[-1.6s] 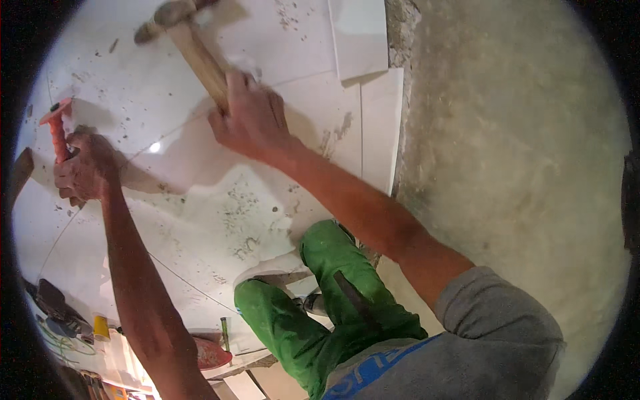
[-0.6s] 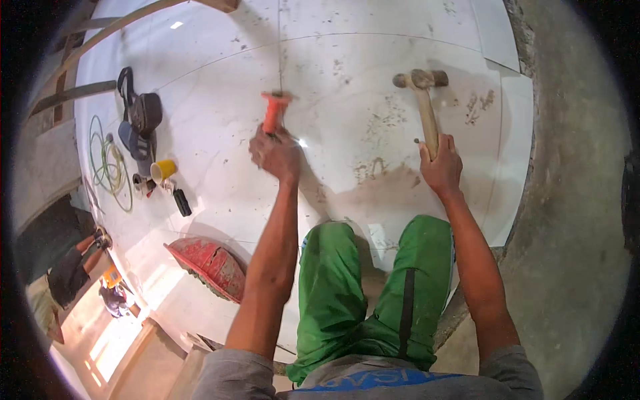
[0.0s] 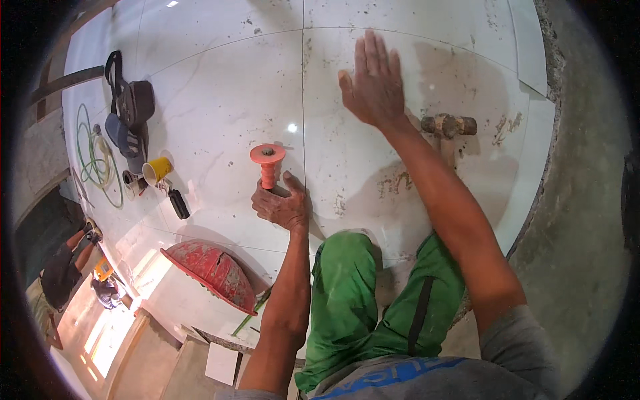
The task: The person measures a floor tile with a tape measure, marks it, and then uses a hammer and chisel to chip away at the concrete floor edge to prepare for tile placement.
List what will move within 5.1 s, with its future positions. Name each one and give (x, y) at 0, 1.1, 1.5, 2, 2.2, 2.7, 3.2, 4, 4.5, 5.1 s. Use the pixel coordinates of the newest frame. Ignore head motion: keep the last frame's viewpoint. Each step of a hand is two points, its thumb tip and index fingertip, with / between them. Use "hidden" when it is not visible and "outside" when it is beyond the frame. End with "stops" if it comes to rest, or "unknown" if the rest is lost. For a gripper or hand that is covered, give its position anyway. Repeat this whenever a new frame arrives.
chisel with orange grip and hand guard: (269, 183) (264, 185) (266, 184) (268, 184) (264, 184) (265, 185) (269, 184) (276, 193) (280, 199) (288, 193)
left hand: (286, 176)/(261, 182) (287, 175)/(260, 182) (287, 174)/(261, 182) (284, 176)/(259, 185) (286, 175)/(261, 183) (285, 176)/(262, 183) (289, 176)/(266, 184) (306, 165)/(268, 167) (304, 171)/(264, 172) (303, 166)/(268, 166)
right hand: (342, 76)/(362, 42) (319, 67)/(337, 31) (325, 89)/(346, 53) (368, 28)/(389, 8) outside outside (355, 109)/(379, 75) unknown

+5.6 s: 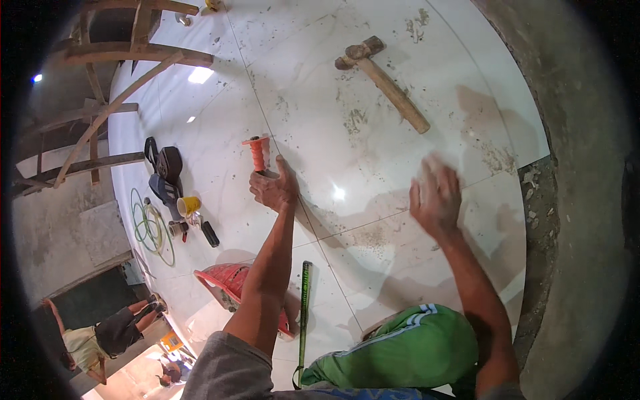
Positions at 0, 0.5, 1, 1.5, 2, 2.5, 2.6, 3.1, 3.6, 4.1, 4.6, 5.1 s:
wooden-handled ball-peen hammer: (383, 82) (382, 76) (416, 156) (487, 332) (483, 343) (484, 362) (486, 366) (459, 367) (467, 355) (484, 350) (469, 358) (461, 371)
chisel with orange grip and hand guard: (260, 167) (260, 165) (261, 165) (281, 164) (451, 260) (473, 279) (473, 279) (473, 279) (473, 279) (476, 259) (487, 285) (501, 311)
left hand: (283, 158)/(260, 171) (283, 159)/(263, 169) (277, 161)/(265, 165) (288, 162)/(281, 160) (436, 243)/(443, 229) (436, 270)/(433, 258) (419, 287)/(408, 285) (400, 331)/(403, 341) (421, 344)/(413, 344) (479, 242)/(467, 243) (479, 267)/(473, 265) (495, 298)/(489, 296)
right hand: (417, 184)/(427, 160) (402, 110)/(410, 97) (429, 184)/(440, 175) (488, 334)/(498, 326) (481, 345)/(490, 336) (480, 354)/(490, 351) (477, 358)/(487, 354) (458, 369)/(464, 362) (460, 360)/(463, 350) (472, 351)/(481, 344) (458, 359)/(469, 356) (450, 374)/(457, 375)

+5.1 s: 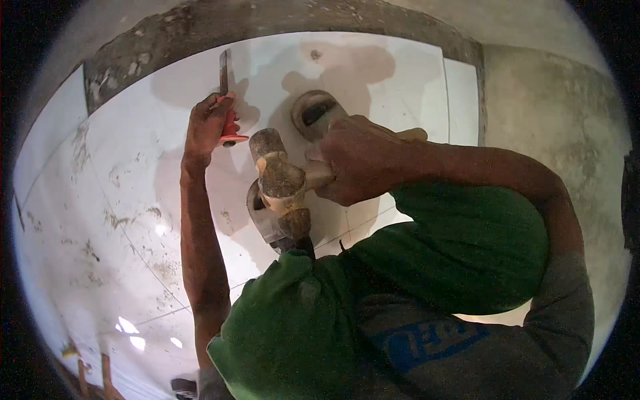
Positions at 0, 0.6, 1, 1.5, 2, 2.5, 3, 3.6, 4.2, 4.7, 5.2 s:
wooden-handled ball-peen hammer: (318, 175) (327, 176) (360, 117) (366, 143) (358, 116) (354, 132) (352, 129) (344, 88) (350, 91) (336, 48) (359, 108)
chisel with orange grip and hand guard: (226, 102) (277, 55) (237, 54) (307, 39) (317, 28) (316, 22) (315, 20) (314, 18) (320, 17) (320, 7) (314, 14)
left hand: (234, 98)/(237, 105) (281, 72)/(272, 70) (254, 42)/(236, 59) (299, 33)/(296, 41) (307, 23)/(306, 31) (304, 17)/(305, 22) (314, 19)/(303, 24) (315, 16)/(305, 25) (312, 15)/(309, 26) (314, 18)/(309, 11) (306, 30)/(306, 21)
right hand: (328, 190)/(339, 170) (333, 191)/(328, 179) (369, 131)/(371, 119) (377, 147)/(367, 128) (366, 115)/(364, 104) (361, 126)/(357, 115) (360, 115)/(358, 104) (359, 98)/(360, 88) (356, 91)/(353, 80) (350, 59)/(352, 55) (373, 97)/(365, 85)

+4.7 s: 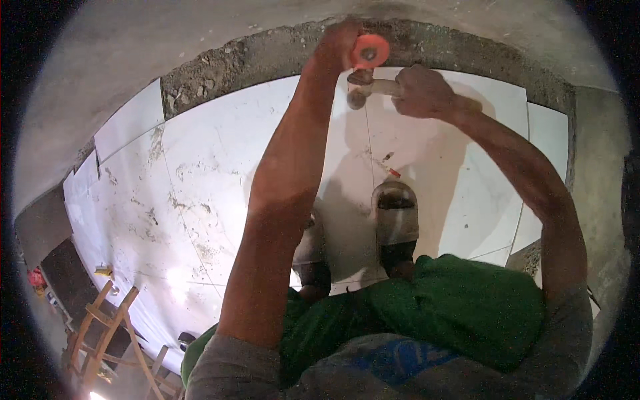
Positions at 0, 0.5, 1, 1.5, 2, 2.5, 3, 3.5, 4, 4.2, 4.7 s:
wooden-handled ball-peen hammer: (388, 88) (400, 162) (388, 156) (377, 171) (376, 109) (360, 162) (377, 209) (373, 171) (371, 99) (366, 137) (384, 157)
chisel with orange grip and hand guard: (362, 42) (358, 51) (333, 63) (330, 62) (327, 59) (324, 57) (329, 56) (320, 58) (336, 53) (328, 53) (323, 62)
left hand: (366, 52)/(363, 44) (361, 65)/(361, 55) (350, 68)/(343, 67) (331, 50)/(336, 61) (335, 63)/(332, 61) (328, 53)/(326, 57) (336, 60)/(329, 59) (329, 45)/(335, 52) (337, 45)/(336, 51) (335, 60)/(331, 55) (332, 67)/(327, 63)
right hand: (402, 101)/(407, 97) (419, 151)/(411, 135) (407, 158)/(406, 144) (391, 164)/(387, 152) (387, 122)/(391, 115) (374, 163)/(372, 154) (385, 187)/(379, 174) (389, 170)/(385, 158) (387, 115)/(387, 112) (386, 145)/(385, 135) (399, 163)/(400, 151)

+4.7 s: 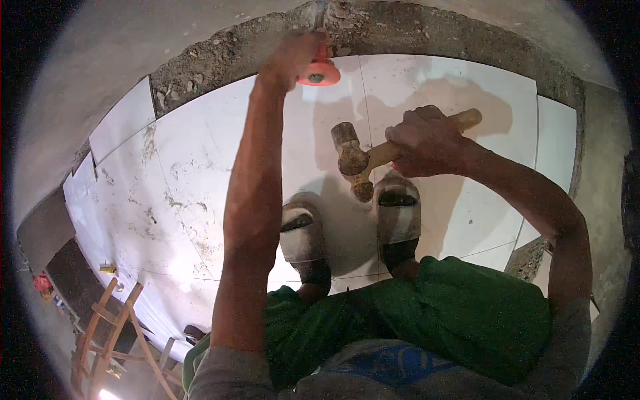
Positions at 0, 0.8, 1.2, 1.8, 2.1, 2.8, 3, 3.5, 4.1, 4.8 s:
wooden-handled ball-peen hammer: (386, 152) (381, 186) (375, 112) (385, 140) (379, 108) (381, 72) (383, 151) (389, 79) (369, 134) (357, 189)
chisel with orange grip and hand guard: (319, 50) (328, 49) (331, 49) (333, 46) (333, 42) (345, 29) (327, 36) (342, 32) (298, 55) (307, 52)
left hand: (329, 55)/(323, 51) (331, 40)/(334, 52) (331, 35)/(338, 48) (347, 46)/(342, 49) (340, 42)/(336, 41) (351, 41)/(354, 26) (333, 24)/(348, 18) (346, 44)/(340, 34) (312, 47)/(314, 54) (313, 35)/(318, 47)
right hand: (402, 159)/(403, 146) (395, 191)/(395, 175) (394, 125)/(394, 118) (405, 144)/(401, 129) (405, 121)/(400, 107) (401, 90)/(397, 82) (403, 136)/(398, 117) (401, 99)/(399, 94) (392, 140)/(386, 124) (370, 180)/(363, 165)

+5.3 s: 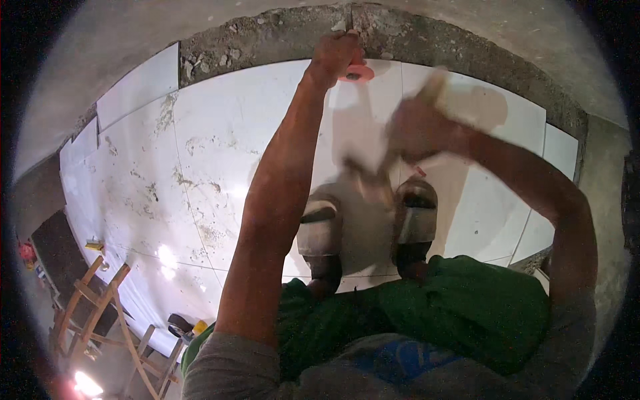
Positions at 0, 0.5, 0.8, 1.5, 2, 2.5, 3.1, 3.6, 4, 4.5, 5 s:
wooden-handled ball-peen hammer: (390, 160) (385, 100) (380, 153) (386, 153) (400, 164) (401, 158) (400, 161) (402, 93) (406, 73) (398, 123) (391, 85)
chisel with orange grip and hand guard: (353, 49) (348, 44) (336, 45) (345, 39) (359, 52) (353, 50) (364, 50) (360, 40) (365, 33) (356, 35) (337, 30)
left hand: (363, 50)/(361, 49) (357, 52)/(351, 46) (361, 55)/(355, 48) (357, 43)/(353, 33) (365, 61)/(360, 58) (361, 49)/(361, 49) (364, 44)/(363, 51) (368, 38)/(362, 44) (366, 23)/(367, 24) (359, 30)/(358, 31) (347, 32)/(349, 35)
right hand: (407, 145)/(399, 133) (399, 117)/(396, 109) (393, 161)/(391, 150) (400, 121)/(396, 109) (418, 170)/(417, 157) (418, 160)/(418, 151) (408, 149)/(404, 139) (417, 118)/(415, 110) (423, 94)/(422, 86) (421, 124)/(417, 108) (407, 112)/(399, 93)

